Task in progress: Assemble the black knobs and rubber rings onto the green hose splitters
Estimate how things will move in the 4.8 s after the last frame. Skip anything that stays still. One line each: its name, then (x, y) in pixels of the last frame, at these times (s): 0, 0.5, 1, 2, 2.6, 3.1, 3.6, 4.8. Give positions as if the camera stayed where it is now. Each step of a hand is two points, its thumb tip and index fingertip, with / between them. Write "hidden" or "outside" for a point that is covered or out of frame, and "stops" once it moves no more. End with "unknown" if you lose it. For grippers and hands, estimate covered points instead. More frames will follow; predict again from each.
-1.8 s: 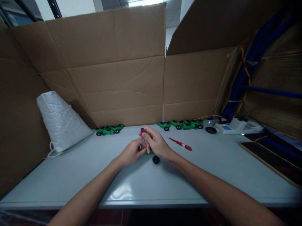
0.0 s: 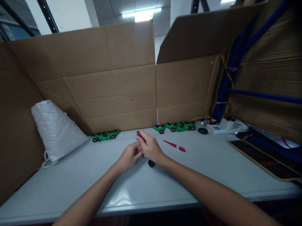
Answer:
green hose splitter: (143, 156) (143, 155) (145, 150) (140, 150) stops
blue-handled screwdriver: (140, 137) (143, 139) (152, 131) (159, 137) stops
left hand: (144, 152)/(142, 154) (144, 151)/(143, 154) (142, 148)/(141, 150) (129, 146)/(134, 146) (131, 149)/(137, 148) (132, 149)/(137, 148) (131, 147)/(136, 147) (131, 144)/(134, 143)
right hand: (137, 137)/(140, 142) (138, 139)/(144, 142) (147, 131)/(149, 132) (160, 138)/(160, 136) stops

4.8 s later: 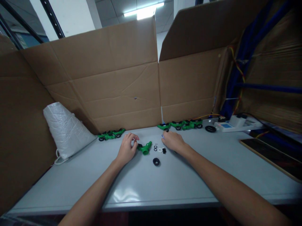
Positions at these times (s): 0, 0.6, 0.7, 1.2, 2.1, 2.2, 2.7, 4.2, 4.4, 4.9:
right hand: (164, 138)/(165, 136) (164, 138)/(165, 136) (164, 138)/(165, 136) (163, 138)/(165, 136) (162, 139)/(164, 137) (162, 139)/(164, 137) (162, 139)/(164, 137) (162, 141)/(165, 137) (162, 141)/(164, 137) (158, 140)/(160, 139)

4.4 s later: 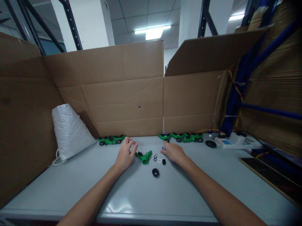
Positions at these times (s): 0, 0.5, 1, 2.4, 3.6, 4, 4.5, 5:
green hose splitter: (144, 157) (144, 157) (144, 157) (145, 158) (138, 145) (137, 144) (136, 145) (142, 148)
small black knob: (164, 162) (164, 162) hidden (154, 144) (150, 147) (151, 147) (150, 147) (148, 147)
left hand: (137, 145)/(138, 147) (137, 145)/(138, 147) (139, 146)/(139, 149) (149, 166)/(145, 157) (141, 148)/(139, 144) (142, 147)/(137, 146) (141, 146)/(136, 147) (143, 146)/(142, 150)
right hand: (162, 151)/(165, 148) (159, 150)/(161, 149) (162, 163)/(161, 160) (153, 145)/(153, 145) (149, 148)/(149, 149) stops

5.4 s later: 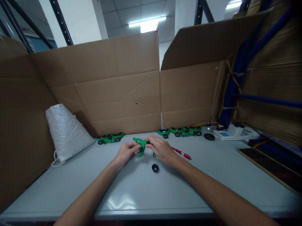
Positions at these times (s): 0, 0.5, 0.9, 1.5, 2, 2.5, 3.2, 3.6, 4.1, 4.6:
left hand: (142, 146)/(141, 149) (141, 145)/(140, 148) (141, 143)/(139, 146) (138, 140)/(139, 140) (137, 139)/(138, 143) (137, 139)/(141, 142) (140, 143)/(142, 145) (140, 142)/(144, 142) stops
right hand: (146, 145)/(146, 145) (146, 146)/(146, 144) (146, 145)/(147, 144) (145, 144)/(146, 144) (149, 139)/(148, 143) (146, 143)/(146, 144) (147, 141)/(148, 138) (145, 142)/(146, 141) stops

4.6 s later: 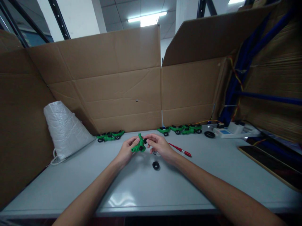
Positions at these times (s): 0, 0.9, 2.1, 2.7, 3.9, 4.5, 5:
left hand: (140, 139)/(143, 140) (144, 144)/(146, 141) (140, 139)/(143, 143) (141, 140)/(143, 141) (143, 141)/(142, 147) stops
right hand: (145, 141)/(144, 139) (145, 139)/(148, 141) (146, 138)/(146, 142) (145, 139)/(147, 145) (146, 141)/(149, 146) (145, 144)/(146, 149) (146, 145)/(145, 148)

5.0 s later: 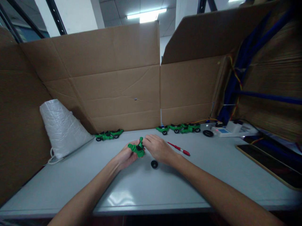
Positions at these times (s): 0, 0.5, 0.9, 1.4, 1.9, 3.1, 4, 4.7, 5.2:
green hose splitter: (138, 149) (139, 148) (139, 148) (140, 142) (136, 141) (139, 143) (139, 142) (138, 140) (138, 139)
left hand: (141, 140)/(142, 145) (142, 142)/(139, 146) (140, 140)/(140, 145) (129, 132)/(142, 138) (144, 143)/(139, 140) (143, 142)/(142, 144) (144, 141)/(143, 142) (142, 141)/(141, 140) (139, 138)/(139, 139)
right hand: (144, 145)/(144, 147) (143, 142)/(147, 149) (142, 139)/(146, 146) (146, 137)/(147, 144) (142, 139)/(146, 145) (143, 139)/(145, 141) (144, 138)/(146, 142) (144, 140)/(144, 140) (146, 140)/(144, 137)

